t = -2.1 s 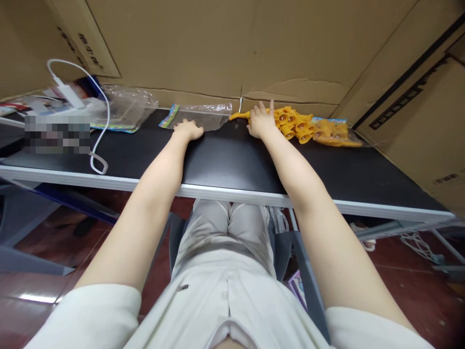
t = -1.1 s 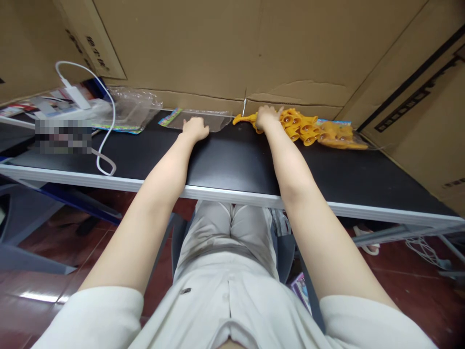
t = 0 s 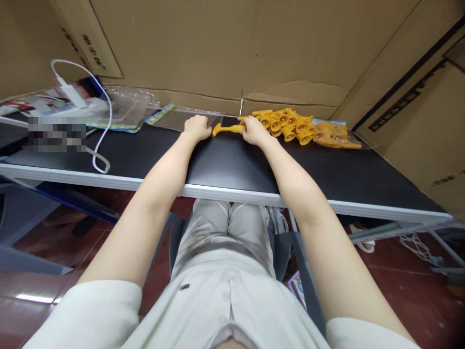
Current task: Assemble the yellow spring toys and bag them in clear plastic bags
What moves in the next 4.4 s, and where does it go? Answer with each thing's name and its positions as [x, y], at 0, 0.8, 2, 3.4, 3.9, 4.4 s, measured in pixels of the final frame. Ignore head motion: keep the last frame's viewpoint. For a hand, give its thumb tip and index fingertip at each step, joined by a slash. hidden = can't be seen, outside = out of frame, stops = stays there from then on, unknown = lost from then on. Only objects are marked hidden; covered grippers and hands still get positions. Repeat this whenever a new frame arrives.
clear plastic bag with blue header: [185, 119] [195, 122] [218, 131] [219, 133] [214, 126] [206, 124]
yellow spring toy: [231, 129] [231, 128] [218, 129] [212, 134] [204, 129] [198, 127]
left hand: [209, 129]/[206, 127] [224, 128]/[226, 129] [193, 127]/[197, 119] [199, 131]/[205, 126] [196, 128]/[191, 122] [189, 125]/[182, 117]
right hand: [240, 131]/[238, 127] [233, 133]/[228, 127] [226, 139]/[226, 134] [221, 138]/[223, 133] [250, 119]/[259, 115] [251, 115]/[257, 114]

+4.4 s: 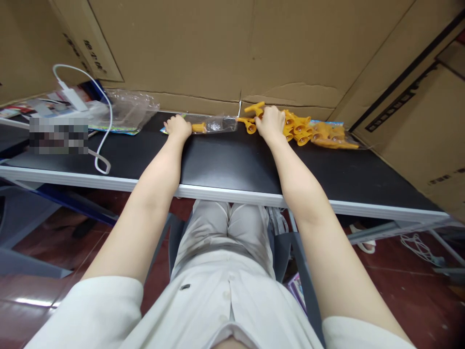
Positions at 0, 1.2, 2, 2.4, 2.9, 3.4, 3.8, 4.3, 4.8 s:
clear plastic bag with blue header: [205, 125] [214, 134] [214, 135] [213, 129] stops
yellow spring toy: [197, 128] [208, 137] [209, 136] [205, 133] stops
yellow spring toy: [256, 110] [219, 126] [217, 125] [208, 122] stops
yellow spring toy: hidden hidden hidden [246, 121] [249, 123] [250, 118] [262, 107] [251, 113] [240, 132]
left hand: [188, 127]/[182, 119] [196, 128]/[203, 127] [196, 132]/[203, 127] [196, 127]/[191, 123] [198, 123]/[199, 124] stops
right hand: [250, 116]/[255, 115] [226, 132]/[225, 131] [229, 135]/[224, 136] [246, 120]/[248, 116] [246, 134]/[247, 124] [254, 124]/[255, 111] [261, 106]/[260, 96] [246, 111]/[246, 95] [240, 138]/[237, 126]

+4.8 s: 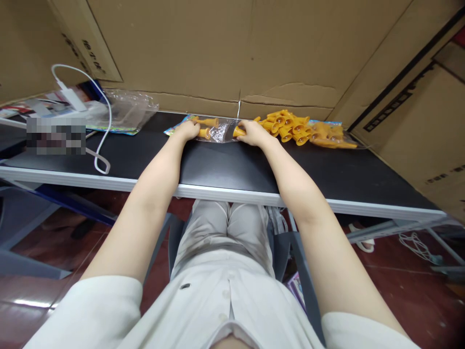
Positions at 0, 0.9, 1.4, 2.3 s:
yellow spring toy: [207, 122] [211, 123] [218, 126] [217, 128]
left hand: [198, 124]/[198, 125] [202, 127]/[201, 125] [210, 125]/[212, 124] [209, 126]/[211, 129]

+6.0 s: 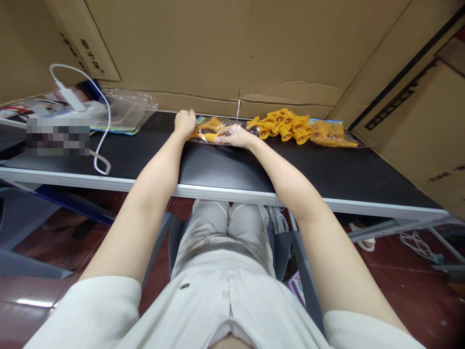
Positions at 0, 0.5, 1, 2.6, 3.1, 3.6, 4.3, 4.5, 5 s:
yellow spring toy: hidden [259, 123] [259, 123] [255, 108] [258, 113] [239, 130] [235, 128] [234, 132] hidden
left hand: [198, 106]/[200, 116] [200, 118]/[204, 121] [205, 128]/[208, 131] [197, 124]/[197, 127] unknown
right hand: [210, 142]/[217, 142] [211, 138]/[216, 138] [223, 140]/[215, 137] [250, 105]/[255, 92] [250, 108]/[252, 94] [245, 135]/[244, 125] [234, 133]/[236, 130] [233, 133]/[232, 131] unknown

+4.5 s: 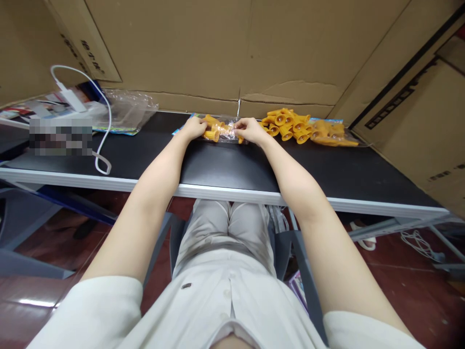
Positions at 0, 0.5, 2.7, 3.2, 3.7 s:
clear plastic bag with blue header: [214, 129] [216, 129] [222, 128] [225, 131] [226, 132]
left hand: [204, 124]/[206, 129] [195, 118]/[195, 122] [206, 120]/[210, 121] [214, 117]/[212, 120] [219, 123]/[222, 120]

